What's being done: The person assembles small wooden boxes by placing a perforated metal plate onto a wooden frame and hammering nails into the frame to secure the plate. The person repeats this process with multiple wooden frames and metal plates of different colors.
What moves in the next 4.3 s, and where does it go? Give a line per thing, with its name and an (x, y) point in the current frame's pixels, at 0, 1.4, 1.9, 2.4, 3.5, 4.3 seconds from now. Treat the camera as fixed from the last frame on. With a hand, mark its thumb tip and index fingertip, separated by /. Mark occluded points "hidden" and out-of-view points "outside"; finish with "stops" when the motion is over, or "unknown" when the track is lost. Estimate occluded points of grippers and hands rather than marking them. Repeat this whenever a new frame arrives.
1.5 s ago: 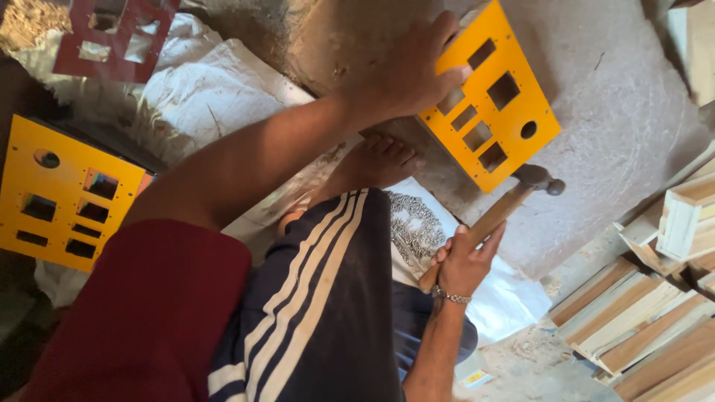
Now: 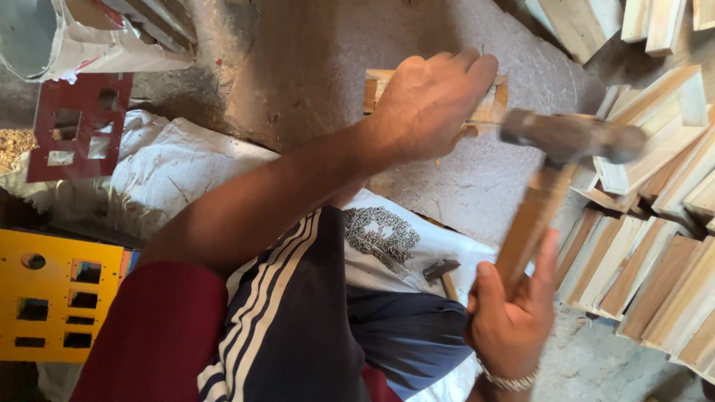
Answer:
ball-peen hammer with wooden handle: (542, 201) (428, 250) (415, 235) (413, 229) (540, 194) (445, 256)
wooden box with yellow perforated plate: (447, 100) (406, 105) (423, 116) (441, 127) (449, 119) hidden
left hand: (473, 131)/(478, 78) (386, 153)/(377, 158) unknown
right hand: (488, 267)/(560, 234) (409, 276)/(436, 255) (399, 255)/(425, 233) (397, 250)/(421, 229) (509, 251)/(563, 214) (430, 277)/(454, 256)

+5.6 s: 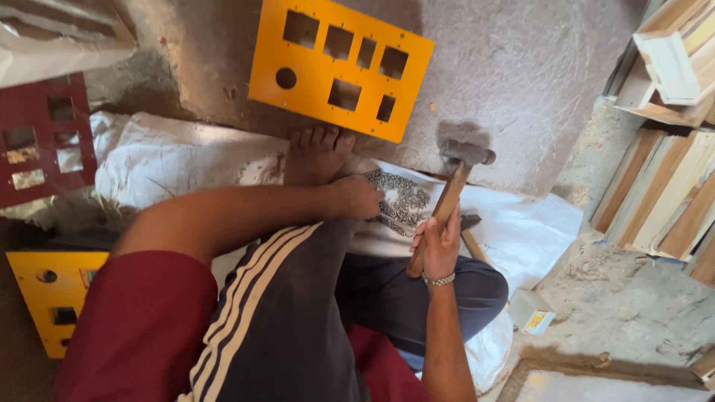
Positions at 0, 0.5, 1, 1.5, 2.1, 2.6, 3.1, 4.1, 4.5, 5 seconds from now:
ball-peen hammer with wooden handle: (449, 198) (459, 177) (459, 177) (459, 177) (459, 177) (443, 194) (424, 80) (429, 88) (567, 162) (423, 68)
left hand: (369, 213)/(365, 211) (383, 105)/(379, 99) (395, 32)/(400, 23) (404, 25)/(410, 17) (402, 33)/(407, 25) (392, 26)/(390, 6) (393, 28)/(384, 2) (391, 26)/outside (377, 19)/outside (382, 11)/outside
right hand: (431, 221)/(457, 200) (428, 95)/(444, 89) (405, 54)/(422, 71) (407, 54)/(422, 69) (425, 103)/(451, 99) (420, 210)/(436, 189) (406, 135)/(437, 91) (409, 141)/(439, 100) (481, 148)/(555, 151) (411, 130)/(435, 85)

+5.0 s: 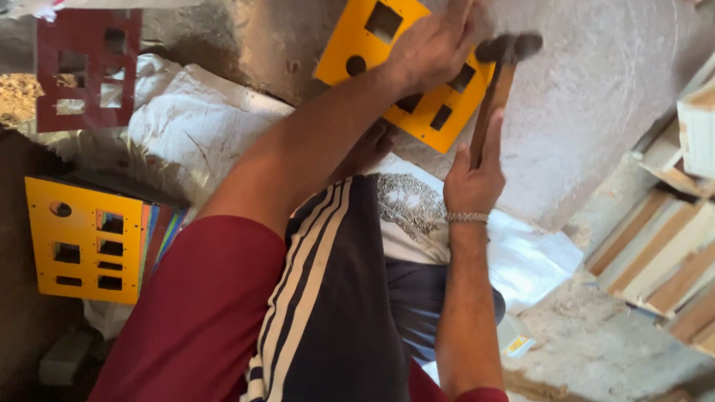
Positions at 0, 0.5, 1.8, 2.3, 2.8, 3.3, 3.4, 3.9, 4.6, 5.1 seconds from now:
ball-peen hammer with wooden handle: (495, 100) (506, 158) (485, 218) (482, 205) (466, 97) (443, 34) (446, 36) (436, 30) (603, 108) (482, 45)
wooden box with yellow perforated plate: (407, 69) (405, 72) (432, 69) (424, 70) (422, 64) (420, 61) (422, 62) (417, 60) (411, 62) (408, 58)
left hand: (465, 40)/(469, 7) (470, 54)/(480, 15) (414, 23)/(417, 14) outside outside outside outside outside outside outside
right hand: (469, 154)/(506, 119) (467, 191)/(519, 170) (465, 228)/(495, 208) (453, 220)/(498, 195) (435, 147)/(478, 108) (430, 101)/(460, 49) (430, 99)/(459, 48) (427, 100)/(454, 48) (508, 119)/(579, 97) (435, 95)/(473, 55)

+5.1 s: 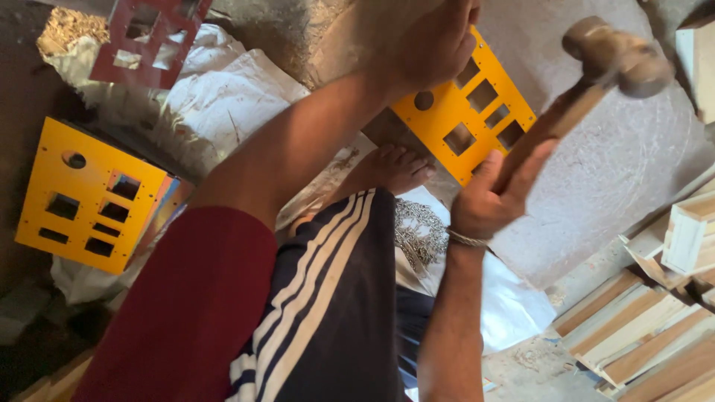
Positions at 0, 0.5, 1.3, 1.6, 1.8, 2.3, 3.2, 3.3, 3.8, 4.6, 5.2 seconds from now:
ball-peen hammer with wooden handle: (555, 123) (498, 109) (489, 238) (522, 273) (494, 280) outside (673, 365) (633, 248) (571, 226) (543, 252) (466, 260)
wooden box with yellow perforated plate: (467, 107) (465, 115) (515, 112) (524, 145) (516, 136) (527, 139) (540, 135) (548, 128) (520, 130) (561, 90) (601, 105)
left hand: (462, 38)/(467, 8) (459, 38)/(466, 10) (482, 93)/(484, 35) (444, 143)/(465, 77) (439, 136)/(454, 80) (459, 135)/(476, 78) (467, 135)/(484, 82) (468, 136)/(481, 82) (466, 134)/(475, 84) (528, 85)/(526, 11) (505, 85)/(510, 91)
right hand: (492, 152)/(541, 128) (461, 159)/(504, 126) (457, 251)/(502, 240) (486, 274)/(535, 274) (460, 289)/(504, 282) (613, 369)/outside (612, 296)/(692, 329) (564, 260)/(630, 264) (522, 261)/(594, 245) (491, 268)/(553, 258) (447, 270)/(480, 255)

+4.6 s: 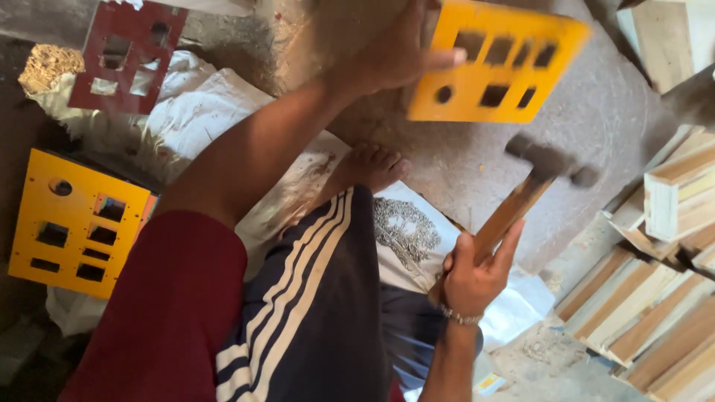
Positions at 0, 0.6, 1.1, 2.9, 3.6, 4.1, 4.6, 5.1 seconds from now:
ball-peen hammer with wooden handle: (508, 214) (447, 241) (448, 240) (444, 240) (446, 240) (665, 324) (579, 204) (550, 196)
wooden box with yellow perforated plate: (494, 63) (529, 69) (473, 81) (477, 104) (505, 118) (532, 99) (535, 109) (526, 113)
left hand: (463, 62)/outside (440, 64)/(450, 71) (430, 117)/(425, 111) (453, 137)/(511, 81) (482, 148)/(476, 108) (526, 95)/(497, 79) (521, 109)/(497, 81) (503, 125)/(484, 92)
right hand: (464, 238)/(519, 219) (430, 252)/(461, 235) (428, 253)/(461, 235) (425, 252)/(456, 233) (426, 253)/(459, 233) (573, 290)/(658, 321) (516, 231)/(588, 225) (497, 227)/(552, 218)

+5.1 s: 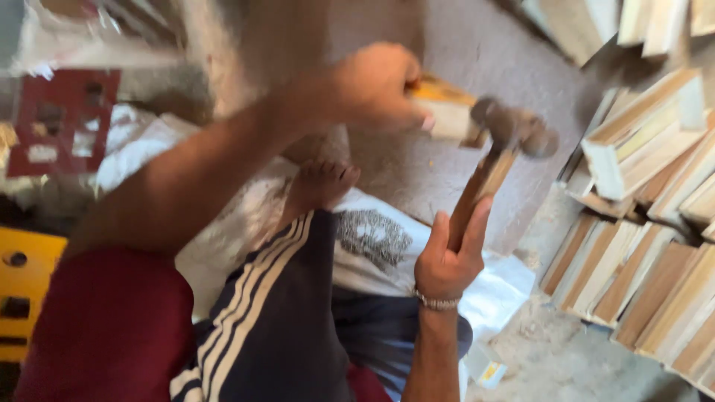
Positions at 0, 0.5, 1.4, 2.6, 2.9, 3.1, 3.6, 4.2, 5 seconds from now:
ball-peen hammer with wooden handle: (483, 184) (444, 217) (436, 233) (454, 245) (449, 265) (568, 313) (550, 271) (540, 265) (479, 252)
wooden box with yellow perforated plate: (445, 112) (549, 147) hidden hidden hidden hidden hidden hidden hidden
open plain wooden box frame: (646, 134) (646, 134) (646, 134) (470, 146) (469, 155) (474, 158) (477, 146) (482, 157) (414, 155)
left hand: (425, 125)/(406, 99) (487, 192)/(499, 136) (562, 201)/(563, 161) (428, 124)/(441, 108) (449, 152)/(467, 133) (454, 147)/(471, 130) (454, 142)/(473, 123) (414, 127)/(421, 102) (385, 135)/(345, 90)
right hand: (443, 221)/(487, 204) (418, 235)/(455, 220) (417, 245)/(447, 231) (441, 262)/(434, 241) (427, 283)/(426, 268) (503, 331)/(517, 321) (485, 297)/(492, 285) (475, 321)/(472, 294) (438, 273)/(440, 262)

